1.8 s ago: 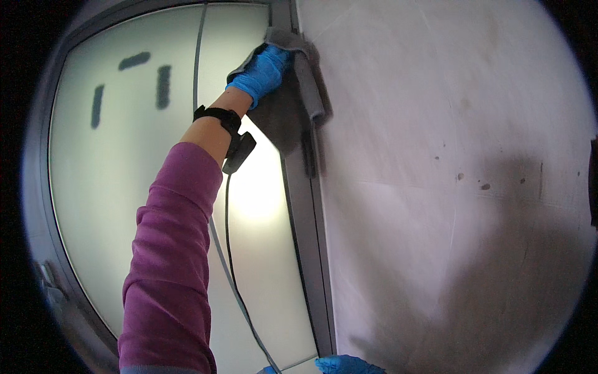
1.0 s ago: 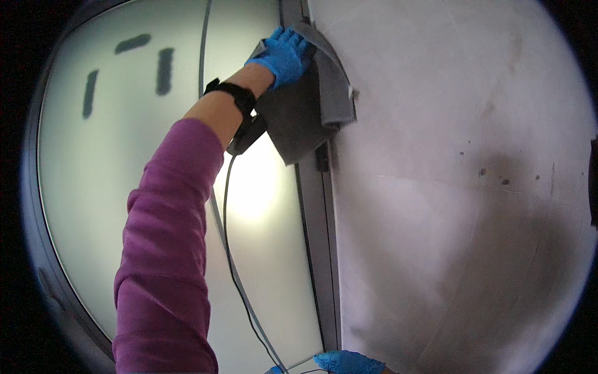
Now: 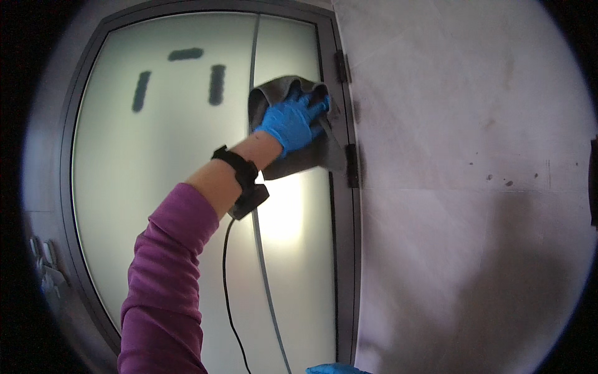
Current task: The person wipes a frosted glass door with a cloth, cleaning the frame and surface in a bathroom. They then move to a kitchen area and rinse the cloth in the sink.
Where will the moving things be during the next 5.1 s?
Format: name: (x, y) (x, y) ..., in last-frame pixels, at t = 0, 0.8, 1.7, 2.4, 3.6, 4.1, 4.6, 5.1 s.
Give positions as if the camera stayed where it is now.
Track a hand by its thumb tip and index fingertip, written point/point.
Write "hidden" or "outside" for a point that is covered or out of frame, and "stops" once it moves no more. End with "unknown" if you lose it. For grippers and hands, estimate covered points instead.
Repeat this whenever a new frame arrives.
gray cleaning cloth: (299, 126) (312, 59) (295, 53) (293, 207) (317, 338) (284, 368) (286, 299) outside
left hand: (319, 118)/(325, 96) (325, 50)/(333, 38) (296, 41)/(302, 28) (304, 188)/(319, 165) (323, 344)/(319, 337) (299, 368)/(304, 367) (278, 276)/(267, 250) (291, 371)/outside
right hand: outside/(310, 372) (318, 358)/(312, 352) (311, 355)/(303, 349) (307, 366)/(300, 359) (347, 370)/(338, 367) outside outside outside

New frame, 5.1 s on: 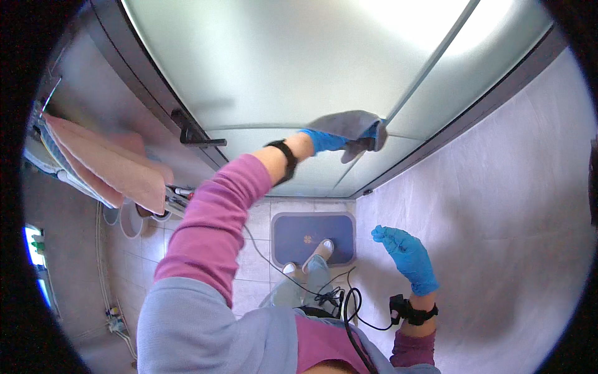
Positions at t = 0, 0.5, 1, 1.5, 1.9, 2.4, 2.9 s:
gray cleaning cloth: (353, 131) outside (323, 107) (292, 102) outside (282, 122) (198, 16)
left hand: (378, 133)/(377, 142) outside (347, 111)/(334, 83) (290, 86)/(282, 78) outside (274, 103)/(269, 101) (160, 21)/(163, 4)
right hand: (384, 241)/(379, 232) (386, 234)/(378, 224) (388, 234)/(382, 228) (385, 225)/(379, 219) (388, 218)/(382, 211) (385, 210)/(377, 204) (381, 187)/(372, 182)

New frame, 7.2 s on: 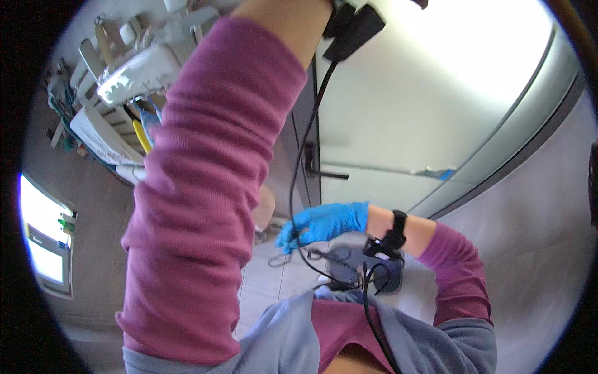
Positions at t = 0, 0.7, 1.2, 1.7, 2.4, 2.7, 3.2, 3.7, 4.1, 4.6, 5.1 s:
right hand: (290, 247)/(279, 250) (465, 120)/(452, 106) (481, 113)/(472, 90) (488, 103)/(477, 90) (495, 83)/(484, 68) (493, 82)/(481, 67) (497, 81)/(485, 65) (501, 54)/(487, 42) (502, 56)/(488, 39) (510, 78)/(498, 63) (497, 89)/(484, 76)

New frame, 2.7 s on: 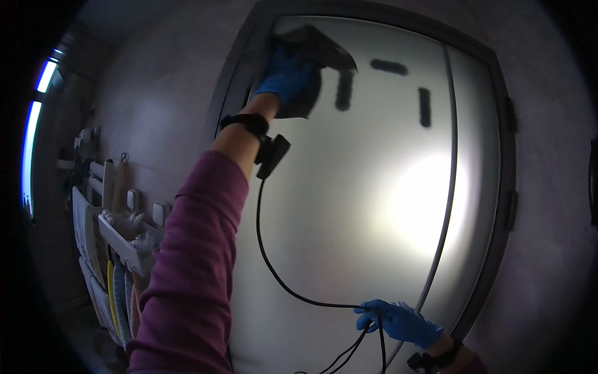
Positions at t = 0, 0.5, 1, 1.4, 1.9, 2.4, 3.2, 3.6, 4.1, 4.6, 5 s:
gray cleaning cloth: (299, 70) (256, 64) (326, 45) (278, 31) (418, 62) (299, 55) (316, 51) (305, 50) (351, 37) (445, 71) (494, 109)
left hand: (316, 62)/(310, 46) (271, 52)/(262, 39) (348, 40)/(347, 28) (298, 21)/(282, 12) (444, 71)/(437, 54) (325, 49)/(302, 27) (323, 43)/(309, 37) (337, 30)/(303, 21) (388, 31)/(370, 11) (470, 76)/(463, 56) (517, 113)/(508, 94)
right hand: (370, 316)/(358, 308) (376, 314)/(366, 303) (376, 292)/(365, 284) (374, 294)/(363, 283) (389, 308)/(379, 298) (373, 322)/(362, 314) (406, 322)/(397, 308) (403, 335)/(397, 329) (361, 338)/(355, 326) outside/(336, 366) outside

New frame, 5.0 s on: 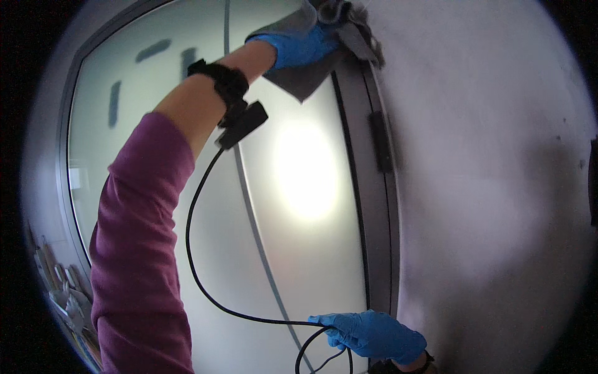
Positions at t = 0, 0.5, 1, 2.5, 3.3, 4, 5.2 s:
gray cleaning cloth: (318, 47) (410, 140) (295, 30) outside (244, 3) outside outside
left hand: (337, 42)/(333, 32) (419, 140)/(419, 123) outside outside (256, 16)/outside (227, 8)/outside (214, 6)/outside
right hand: (342, 329)/(324, 331) (401, 345)/(379, 333) (345, 291)/(316, 268) (363, 195)/(349, 193) (302, 260)/(286, 243) (299, 239)/(280, 220) (271, 257)/(253, 238)

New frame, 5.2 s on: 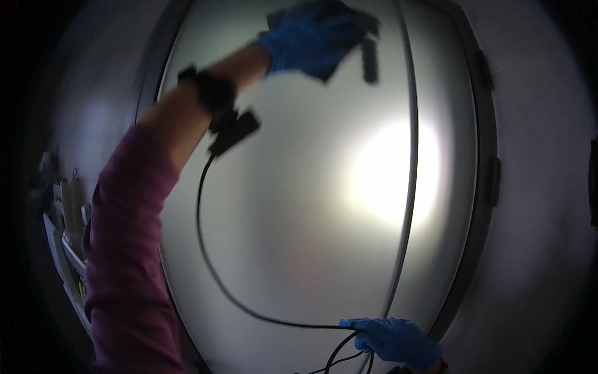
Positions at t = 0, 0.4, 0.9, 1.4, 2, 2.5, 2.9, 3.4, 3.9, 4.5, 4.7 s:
gray cleaning cloth: (322, 33) (275, 199) (213, 7) (274, 110) (232, 188) (209, 242) (272, 278) (227, 213) (337, 337) (383, 323) (360, 294)
left hand: (338, 51)/(363, 37) (281, 236)/(305, 214) (234, 15)/outside (284, 149)/(311, 121) (218, 147)/(223, 105) (211, 264)/(218, 228) (285, 301)/(292, 282) (250, 202)/(230, 164) (341, 345)/(350, 342) (390, 336)/(393, 324) (358, 304)/(369, 298)
right hand: (357, 339)/(345, 322) (324, 357)/(310, 346) (336, 329)/(326, 316) (318, 353)/(303, 336) (280, 369)/(263, 354) outside/(254, 365) outside outside outside outside outside

